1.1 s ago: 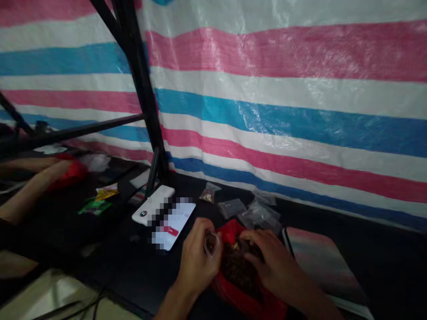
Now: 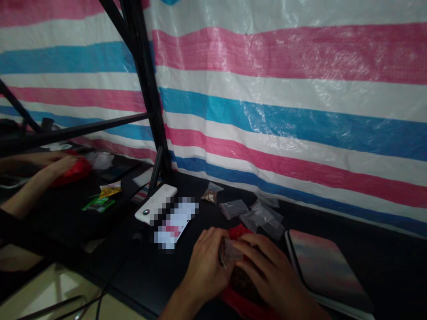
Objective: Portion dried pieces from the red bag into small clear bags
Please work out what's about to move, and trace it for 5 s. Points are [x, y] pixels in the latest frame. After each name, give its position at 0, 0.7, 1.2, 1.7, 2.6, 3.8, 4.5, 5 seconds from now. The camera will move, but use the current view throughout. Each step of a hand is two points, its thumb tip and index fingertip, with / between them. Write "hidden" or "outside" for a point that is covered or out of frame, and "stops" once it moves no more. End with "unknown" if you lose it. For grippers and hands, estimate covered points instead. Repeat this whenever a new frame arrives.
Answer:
small clear zip bag: [223, 254] [214, 242] [217, 266] [220, 295] [224, 277] [223, 272] [249, 246] [256, 250]
small clear measuring cup: [232, 252] [255, 248] [247, 259] [241, 263] [239, 265] [228, 266] hidden hidden
left hand: [229, 255]/[231, 246] [221, 233]/[218, 236] unknown
right hand: [242, 257]/[230, 244] [254, 252]/[248, 248] [256, 263]/[239, 254] [250, 272]/[234, 263] [246, 268]/[234, 256] [245, 292]/[234, 282] [250, 258]/[244, 232] [265, 256]/[246, 241]

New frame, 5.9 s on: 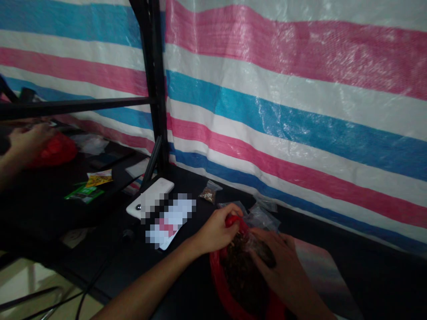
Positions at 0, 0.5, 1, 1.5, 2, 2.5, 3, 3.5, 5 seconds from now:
small clear zip bag: [259, 249] [257, 249] [260, 243] [266, 246] [345, 260] [332, 279] [332, 279] [326, 269] [257, 265]
left hand: [237, 226]/[242, 220] [245, 229]/[250, 224] [252, 254]/[251, 227] [258, 245]/[250, 235] [241, 224]/[249, 221] [238, 221]/[247, 222] [237, 220]/[243, 226] [237, 219]/[241, 226] [238, 217]/[238, 228]
right hand: [254, 251]/[246, 235] [254, 251]/[245, 235] [253, 248]/[249, 227] [253, 248]/[254, 227] [330, 259]/[331, 242] [372, 262]/[369, 248] [355, 268]/[345, 259] [322, 274]/[318, 251] [260, 274]/[242, 242]

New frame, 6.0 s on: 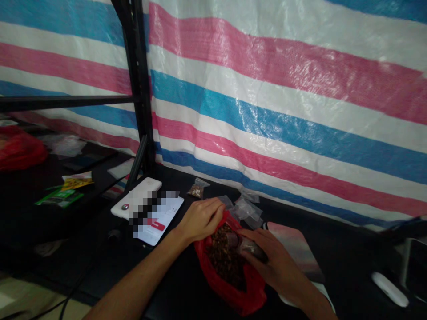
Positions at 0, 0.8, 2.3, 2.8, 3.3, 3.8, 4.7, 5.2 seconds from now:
small clear zip bag: [252, 249] [260, 248] [297, 245] [288, 239] [246, 253] [283, 236] [216, 198] [213, 205]
small clear measuring cup: [232, 240] [232, 240] [232, 240] [232, 240] [232, 240] [232, 240] [228, 237] [217, 238]
left hand: [223, 207]/[223, 217] [222, 207]/[223, 215] [222, 206]/[223, 216] [222, 207]/[224, 215] [221, 205]/[222, 215] [223, 207]/[224, 217] [224, 199]/[222, 198] [208, 191]/[214, 195]
right hand: [244, 252]/[236, 233] [253, 245]/[245, 229] [292, 244]/[288, 232] [280, 245]/[271, 229] [253, 259]/[233, 240] [275, 238]/[268, 223] [229, 246]/[223, 232] [218, 246]/[210, 231]

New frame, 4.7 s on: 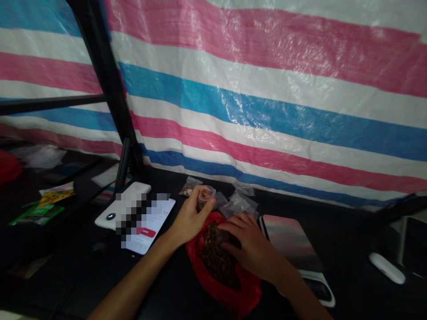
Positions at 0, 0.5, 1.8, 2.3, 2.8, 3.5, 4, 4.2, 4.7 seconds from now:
small clear zip bag: [206, 198] [203, 205] [207, 205] [200, 203] [204, 203] [198, 194] [201, 201] [203, 208] [203, 207]
small clear measuring cup: [223, 236] [211, 237] [239, 214] [226, 237] [221, 241] [221, 241] [221, 241] [220, 240] [224, 233]
left hand: [213, 199]/[212, 197] [197, 191]/[205, 194] [214, 208]/[214, 200] [208, 200]/[209, 199] [212, 201]/[209, 203] [205, 195]/[199, 187] [209, 199]/[205, 199] [213, 214]/[207, 213] [213, 217]/[209, 212]
right hand: [224, 245]/[216, 232] [212, 247]/[202, 233] [240, 220]/[240, 207] [232, 243]/[227, 232] [227, 223]/[224, 220] [210, 176]/[208, 173] [217, 216]/[211, 218] [225, 245]/[214, 236] [225, 237]/[218, 230]

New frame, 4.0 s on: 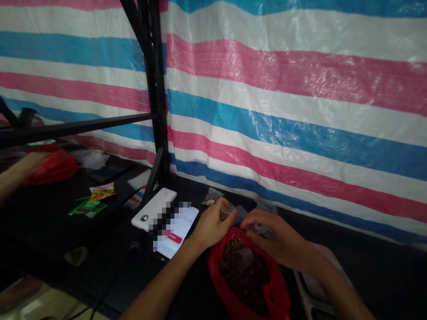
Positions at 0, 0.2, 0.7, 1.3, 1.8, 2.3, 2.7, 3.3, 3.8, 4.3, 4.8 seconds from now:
small clear zip bag: [226, 212] [228, 219] [229, 218] [228, 216] [232, 218] [236, 234] [237, 236] [239, 225] [317, 238] [326, 263] [326, 263]
small clear measuring cup: [245, 258] [245, 255] [248, 248] [245, 248] [248, 251] [252, 234] [253, 230] [258, 240] [264, 250] stops
left hand: [234, 211]/[230, 211] [238, 226]/[232, 225] [238, 230]/[234, 224] [237, 227]/[233, 223] [242, 226]/[236, 223] [238, 241]/[242, 236] [244, 243]/[243, 238] [254, 226]/[248, 224] [243, 218]/[240, 206] [240, 216]/[242, 215] [240, 217]/[242, 225]
right hand: [246, 229]/[239, 230] [251, 261]/[239, 250] [250, 253]/[242, 244] [247, 253]/[242, 246] [248, 255]/[239, 249] [253, 243]/[249, 232] [258, 241]/[251, 227] [245, 252]/[245, 224] [319, 246]/[316, 232] [359, 254]/[350, 247] [367, 263]/[356, 260]

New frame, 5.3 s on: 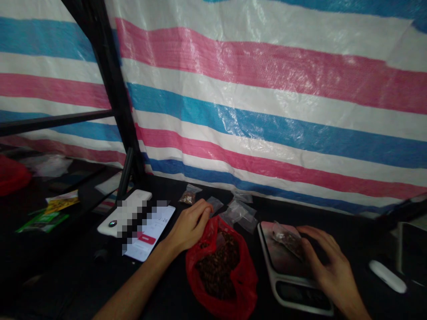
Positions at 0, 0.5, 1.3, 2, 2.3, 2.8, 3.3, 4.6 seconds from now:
small clear zip bag: [288, 241] [288, 241] [288, 241] [291, 240] [277, 242] [231, 250] [235, 249] [290, 244]
right hand: [302, 240]/[297, 231] [304, 240]/[299, 232] [307, 238]/[300, 235] [286, 242]/[286, 225] [268, 245]/[265, 226] [236, 260]/[218, 229] [240, 257]/[222, 231] [315, 240]/[299, 222]

